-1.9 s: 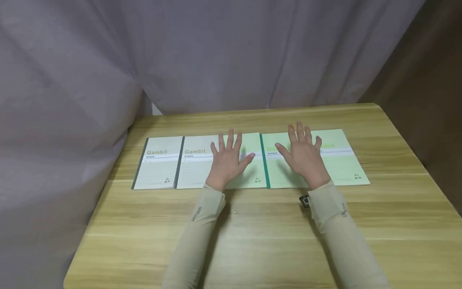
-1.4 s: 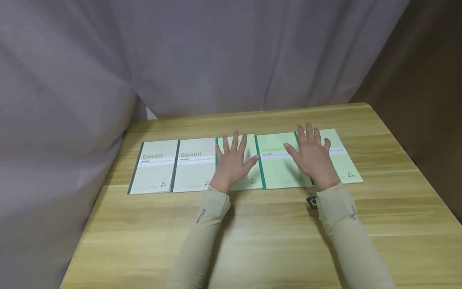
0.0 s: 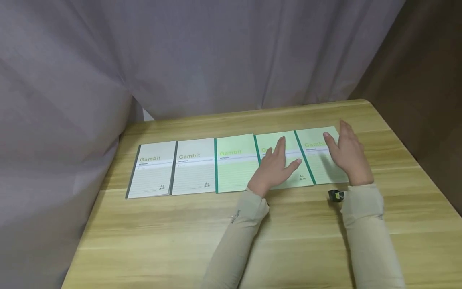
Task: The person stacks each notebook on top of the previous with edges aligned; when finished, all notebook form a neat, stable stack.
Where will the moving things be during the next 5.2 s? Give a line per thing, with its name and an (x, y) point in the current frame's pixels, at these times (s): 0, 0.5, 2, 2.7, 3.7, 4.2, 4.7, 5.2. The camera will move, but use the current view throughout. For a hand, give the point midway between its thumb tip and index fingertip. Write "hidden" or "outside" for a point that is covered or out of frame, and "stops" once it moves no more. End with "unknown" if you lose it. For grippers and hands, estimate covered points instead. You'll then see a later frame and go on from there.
light green notebook: (326, 154) (326, 154) (328, 155) (331, 157) (331, 158) (324, 151) (312, 146) (302, 144)
left hand: (298, 147) (302, 144) (313, 161) (318, 164) (311, 161) (306, 155) (293, 150) (284, 146)
right hand: (341, 126) (349, 134) (351, 158) unknown

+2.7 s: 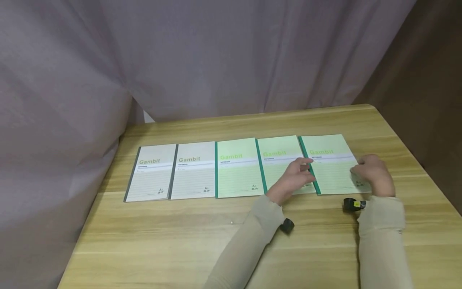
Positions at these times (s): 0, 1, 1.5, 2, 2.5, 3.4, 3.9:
light green notebook: (334, 164) (335, 165) (327, 157) (315, 152) (305, 150) (281, 147) (267, 148)
left hand: (321, 170) (314, 166) (308, 160) (295, 155) (286, 151) (262, 149) (249, 150)

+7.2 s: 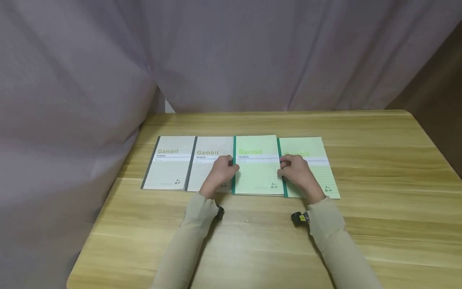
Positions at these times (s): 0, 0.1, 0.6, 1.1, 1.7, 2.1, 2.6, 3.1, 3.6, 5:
light green notebook: (306, 166) (306, 166) (306, 166) (306, 166) (306, 166) (306, 166) (308, 167) (313, 167) (315, 168) (290, 157)
left hand: (244, 166) (244, 166) (243, 158) (258, 159) (279, 160) (287, 160) (289, 161) (296, 166) (295, 163) (272, 155)
right hand: (286, 166) (286, 165) (294, 161) (307, 158) (321, 159) (330, 161) (337, 166) (341, 169) (343, 167) (321, 158)

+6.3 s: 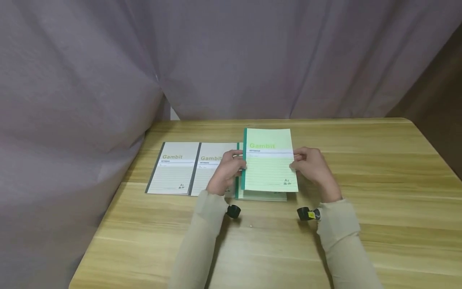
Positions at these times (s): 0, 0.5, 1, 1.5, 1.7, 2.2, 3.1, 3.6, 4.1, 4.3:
light green notebook: (269, 159) (263, 161) (261, 165) (260, 168) stops
left hand: (251, 159) (247, 160) (246, 165) (245, 167) (245, 167) (244, 169) (241, 163) (229, 159) (217, 156) (215, 153)
right hand: (299, 159) (293, 159) (289, 163) (287, 168) (288, 169) (288, 171) (286, 163) (275, 157) (262, 151) (257, 151)

